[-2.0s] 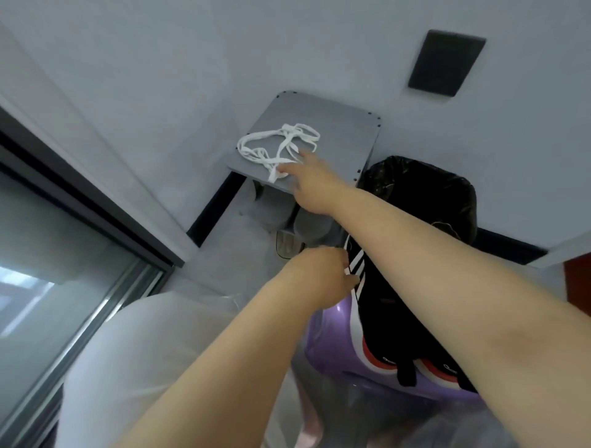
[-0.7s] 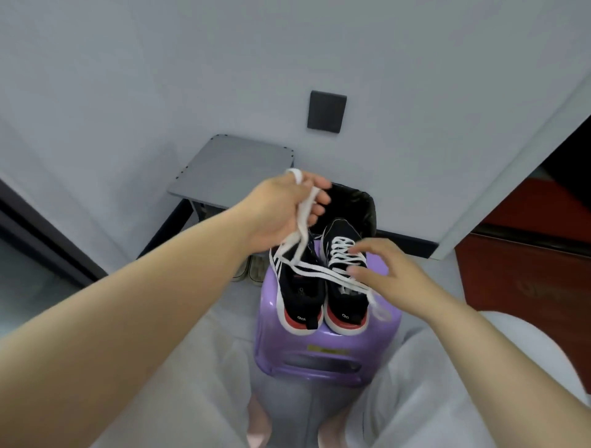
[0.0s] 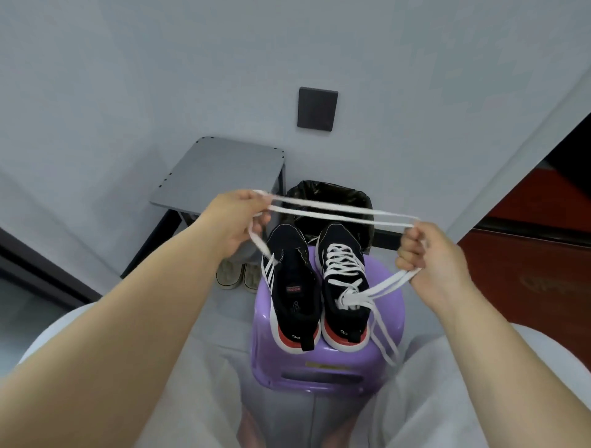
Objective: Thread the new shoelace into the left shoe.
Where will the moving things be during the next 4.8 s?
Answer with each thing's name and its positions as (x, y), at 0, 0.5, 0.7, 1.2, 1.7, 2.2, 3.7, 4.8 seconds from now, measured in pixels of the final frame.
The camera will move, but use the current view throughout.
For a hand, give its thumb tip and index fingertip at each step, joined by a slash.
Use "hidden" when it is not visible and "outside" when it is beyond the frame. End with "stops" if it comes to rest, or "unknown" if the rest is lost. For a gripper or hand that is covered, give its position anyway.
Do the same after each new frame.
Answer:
white flat shoelace: (340, 214) (318, 260) (307, 259) (291, 239) (298, 255) (298, 237) (290, 241) (288, 241)
left hand: (270, 202)/(273, 201) (275, 227)/(282, 241) (263, 240)/(271, 251) (277, 223)/(275, 193) (276, 230)/(273, 224) (276, 259)/(276, 255) (282, 236)/(280, 238) (280, 248)/(280, 249)
right hand: (408, 224)/(417, 237) (388, 252)/(398, 268) (362, 260)/(372, 248) (311, 228)/(300, 232) (317, 251)/(308, 239) (319, 222)/(305, 220) (300, 240)/(296, 242) (307, 247)/(296, 242)

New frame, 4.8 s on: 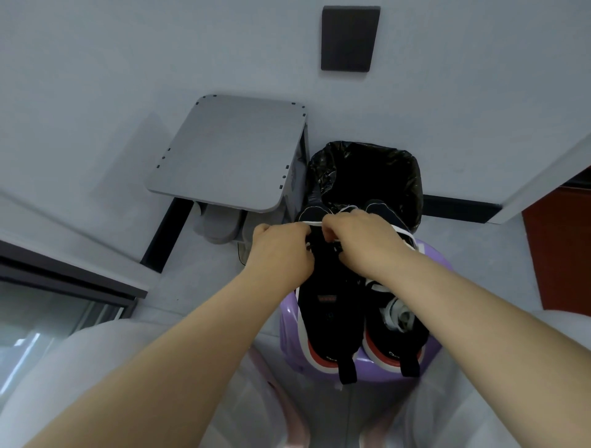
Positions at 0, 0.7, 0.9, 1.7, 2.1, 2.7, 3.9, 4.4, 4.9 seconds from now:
white flat shoelace: (315, 224) (306, 225) (303, 226) (325, 224) (317, 230) (332, 240) (283, 238) (315, 243) (319, 226)
left hand: (306, 244)/(307, 243) (303, 248)/(311, 249) (304, 251)/(314, 249) (298, 250)/(318, 242) (310, 249)/(315, 235) (302, 205)/(334, 186) (248, 162)/(262, 174) (300, 256)/(282, 261) (327, 257)/(318, 258)
right hand: (341, 240)/(327, 234) (324, 249)/(323, 252) (309, 233)/(309, 228) (314, 237)/(314, 237) (328, 215)/(326, 216) (341, 216)/(338, 220) (306, 267)/(319, 216) (328, 220)/(346, 239) (324, 242)/(333, 239)

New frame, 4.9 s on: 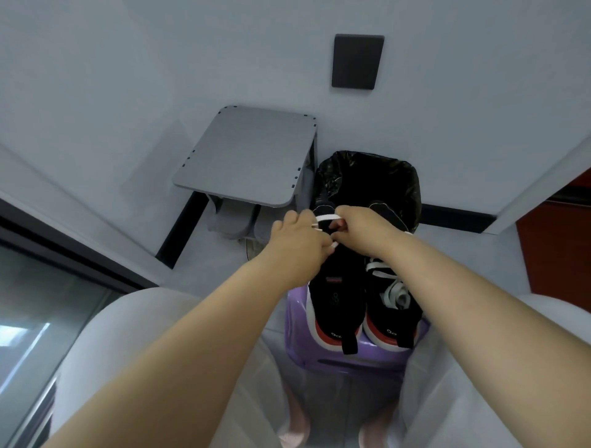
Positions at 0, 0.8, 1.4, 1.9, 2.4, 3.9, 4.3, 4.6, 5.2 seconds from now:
white flat shoelace: (327, 219) (339, 195) (364, 153) (355, 233) (321, 220) (334, 230) (325, 211) (333, 232) (328, 214)
left hand: (334, 244)/(325, 247) (333, 247)/(312, 244) (325, 274)/(308, 252) (329, 253)/(315, 255) (353, 279)/(342, 277) (319, 257)/(302, 265) (342, 260)/(325, 263) (358, 276)/(363, 297) (326, 270)/(307, 270)
right hand: (330, 235)/(339, 231) (346, 168)/(344, 188) (381, 154)/(391, 143) (348, 145)/(365, 174) (329, 245)/(342, 229) (333, 216)/(345, 220) (328, 235)/(338, 227) (332, 242)/(338, 231) (327, 202)/(348, 195)

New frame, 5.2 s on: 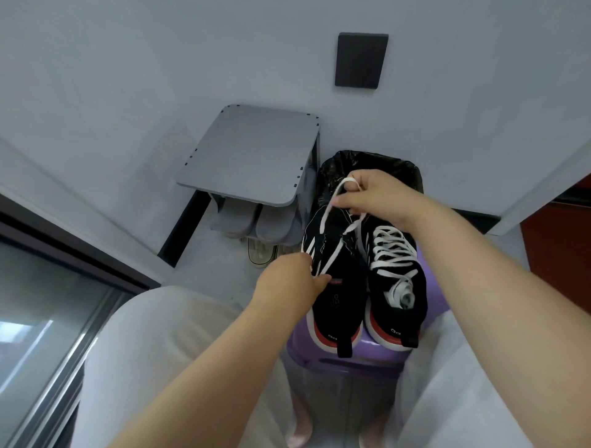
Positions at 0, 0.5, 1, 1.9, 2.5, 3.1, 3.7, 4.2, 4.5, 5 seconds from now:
white flat shoelace: (331, 214) (340, 250) (334, 240) (336, 247) (333, 247) (335, 244) (329, 271) (312, 233) (337, 201) (339, 208)
left hand: (328, 271)/(309, 270) (377, 314)/(350, 326) (333, 266)/(318, 261) (355, 286)/(332, 297) (344, 279)/(335, 278) (344, 280)/(337, 287) (338, 272)/(331, 271) (298, 220)/(293, 228) (327, 200)/(330, 215) (333, 206)/(334, 224)
right hand: (330, 202)/(351, 195) (331, 238)/(336, 227) (333, 218)/(335, 225) (339, 239)/(335, 231) (329, 221)/(331, 230) (339, 243)/(322, 222) (326, 270)/(314, 260) (336, 189)/(349, 199) (340, 189)/(341, 216) (343, 212)/(338, 187)

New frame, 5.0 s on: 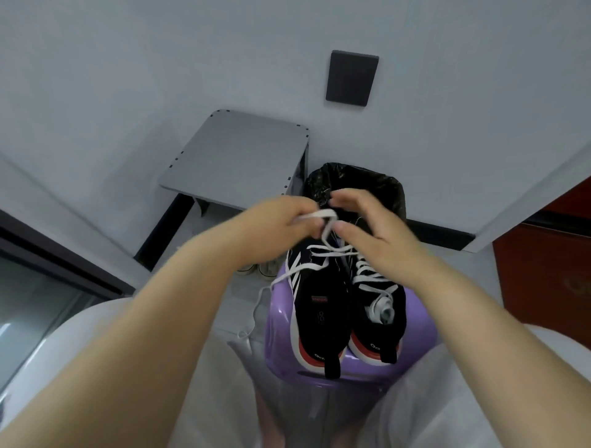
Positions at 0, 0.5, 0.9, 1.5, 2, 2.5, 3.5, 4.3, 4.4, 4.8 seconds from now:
white flat shoelace: (326, 222) (346, 232) (341, 231) (345, 243) (331, 248) (312, 256) (332, 250) (319, 247) (318, 242) (318, 249)
left hand: (321, 220)/(320, 238) (293, 223)/(286, 239) (324, 223)/(327, 243) (342, 242)/(335, 243) (321, 250)/(316, 246) (278, 282)/(283, 285) (330, 254)/(331, 248) (306, 262)/(297, 255) (308, 237)/(299, 235) (305, 251)/(295, 249)
right hand: (330, 226)/(325, 201) (404, 223)/(421, 238) (362, 224)/(351, 229) (339, 245)/(338, 238) (349, 250)/(338, 257) (338, 250)/(330, 248) (338, 248)/(328, 249) (339, 265)/(332, 238) (332, 256)/(329, 241) (334, 225)/(339, 224)

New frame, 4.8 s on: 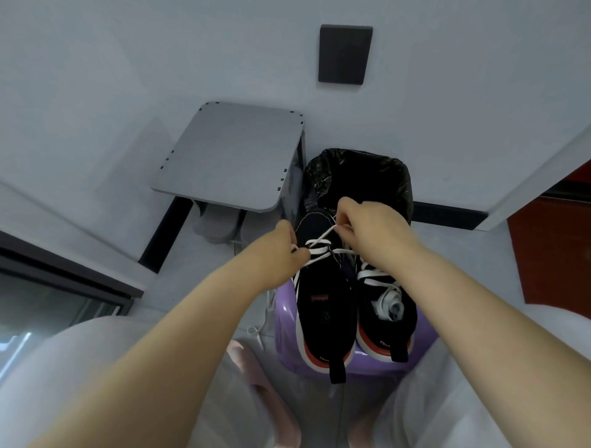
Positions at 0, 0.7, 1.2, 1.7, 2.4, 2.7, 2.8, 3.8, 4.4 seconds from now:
white flat shoelace: (319, 245) (334, 232) (322, 248) (316, 249) (319, 249) (314, 237) (300, 254) (321, 270) (317, 250)
left hand: (305, 248)/(294, 247) (317, 252)/(311, 257) (293, 209)/(288, 231) (270, 200)/(269, 220) (295, 259)/(283, 252) (304, 213)/(305, 234) (284, 209)/(275, 224) (308, 254)/(301, 258) (335, 197)/(362, 176)
right hand: (334, 218)/(339, 216) (348, 204)/(349, 225) (339, 259)/(351, 236) (335, 259)/(352, 231) (335, 263)/(338, 245) (338, 261)/(342, 250) (337, 260)/(339, 249) (313, 302)/(347, 312) (305, 248)/(298, 224)

